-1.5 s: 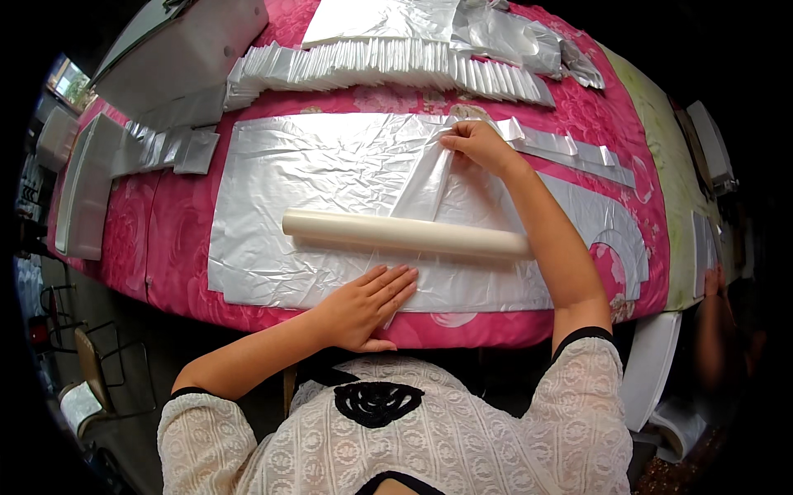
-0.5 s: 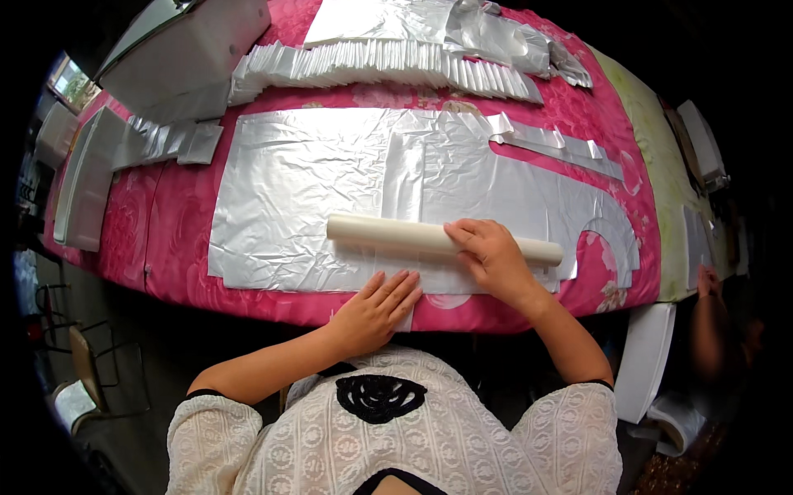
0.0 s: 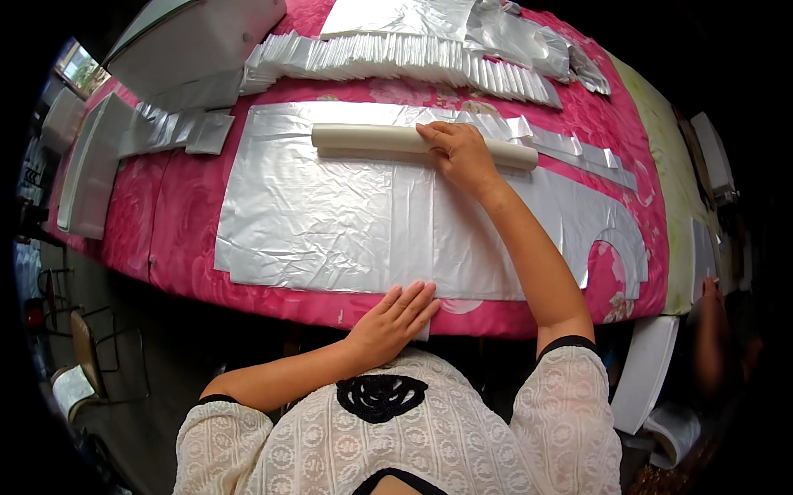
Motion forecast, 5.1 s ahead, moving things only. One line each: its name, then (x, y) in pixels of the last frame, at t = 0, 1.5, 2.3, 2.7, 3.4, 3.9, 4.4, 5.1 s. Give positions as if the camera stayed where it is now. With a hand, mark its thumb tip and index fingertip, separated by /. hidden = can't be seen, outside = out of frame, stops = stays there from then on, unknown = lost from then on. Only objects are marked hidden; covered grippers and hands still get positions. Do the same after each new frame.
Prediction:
translucent white plastic bag: (411, 223) (414, 211) (414, 212) (416, 215) (414, 260) (408, 229) (414, 230) (417, 232)
left hand: (410, 329)/(432, 299) (410, 269)/(400, 213) (414, 262)/(409, 216) (397, 246)/(409, 215) (396, 292)/(408, 262) (394, 243)/(368, 201) (426, 260)/(418, 213) (438, 265)/(404, 198)
right hand: (435, 153)/(417, 129) (424, 225)/(432, 240) (431, 243)/(423, 208) (443, 223)/(422, 202) (438, 270)/(427, 260) (423, 230)/(433, 247) (424, 229)/(434, 246) (441, 255)/(455, 247)

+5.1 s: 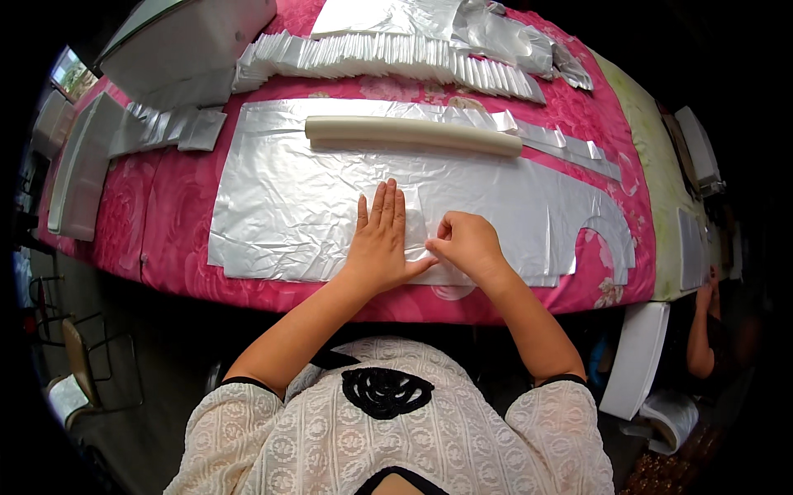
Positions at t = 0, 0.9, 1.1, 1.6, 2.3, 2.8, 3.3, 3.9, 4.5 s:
white plastic tube: (415, 131) (415, 131) (415, 131) (415, 131) (415, 143) (453, 208) (482, 209) (502, 209) (484, 217)
translucent white plastic bag: (409, 223) (324, 324) (410, 233) (541, 92) (541, 90) (541, 90) (541, 90) hidden hidden
translucent white plastic bag: (354, 189) (354, 189) (354, 189) (354, 189) (354, 189) (354, 189) (436, 197) (433, 192) (390, 200)
left hand: (430, 255)/(396, 190) (319, 334)/(320, 320) (329, 306)/(327, 274) (321, 309)/(312, 275) (323, 305)/(317, 271) (442, 249)/(444, 194) (484, 256)/(492, 211) (456, 230)/(453, 227) (279, 201)/(282, 202)
right hand: (432, 246)/(446, 237) (330, 320)/(326, 305) (422, 233)/(422, 225) (541, 91)/(548, 88) (478, 186)/(478, 154) (488, 246)/(496, 212) (608, 223)/(610, 216) (449, 281)/(452, 258) (474, 315)/(486, 318)

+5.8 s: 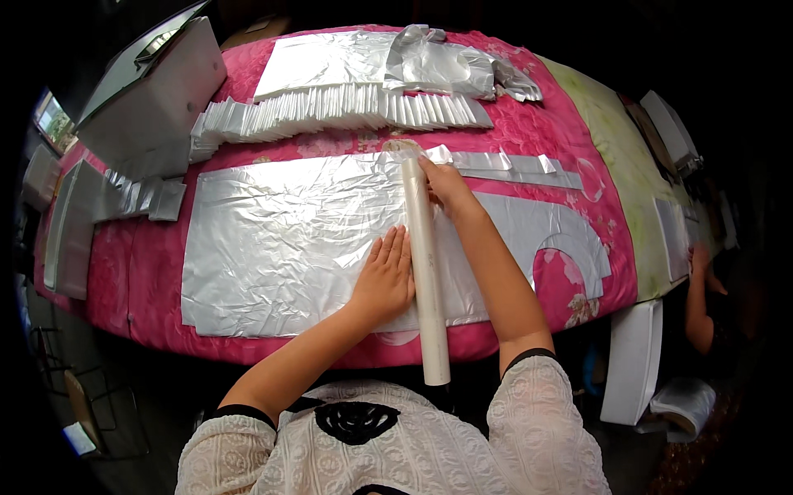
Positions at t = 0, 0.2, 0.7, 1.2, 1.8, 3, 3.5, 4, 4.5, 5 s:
white plastic tube: (424, 262) (424, 262) (424, 262) (424, 262) (424, 262) (364, 271) (249, 275) (217, 284) (266, 259) (293, 274)
translucent white plastic bag: (347, 240) (346, 240) (346, 239) (330, 234) (291, 244) (279, 248) (249, 255) (221, 252) (277, 207) (306, 218)
right hand: (424, 157)/(421, 175) (492, 128)/(474, 128) (577, 90)/(557, 83) (195, 285)/(197, 231) (301, 201)/(310, 142) (337, 342)/(314, 306) (268, 292)/(250, 261) (209, 266)/(228, 220) (244, 225)/(263, 204) (276, 222)/(291, 210)

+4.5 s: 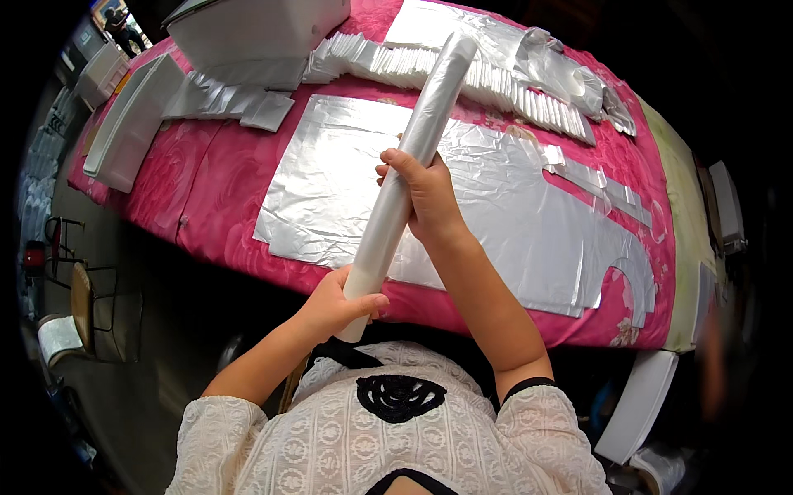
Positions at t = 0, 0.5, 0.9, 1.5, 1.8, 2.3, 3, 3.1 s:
white plastic tube: (399, 192) (420, 215) (420, 213) (442, 231) (417, 271) (405, 279) (391, 325) (403, 322)
translucent white plastic bag: (418, 146) (436, 167) (443, 163) (465, 202) (444, 240) (438, 246) (504, 219) (499, 221)
left hand: (380, 300)/(383, 284) (403, 312)/(402, 302) (402, 262)/(403, 265) (418, 293)/(415, 291) (385, 323)/(383, 323) (370, 335)/(375, 329) (312, 360)/(327, 339) (321, 349)/(335, 324)
right hand: (388, 150)/(398, 140) (418, 160)/(421, 155) (416, 172)/(427, 166) (465, 173)/(467, 165) (518, 165)/(519, 162) (493, 191)/(491, 196) (569, 176)/(569, 183) (563, 174)/(563, 180)

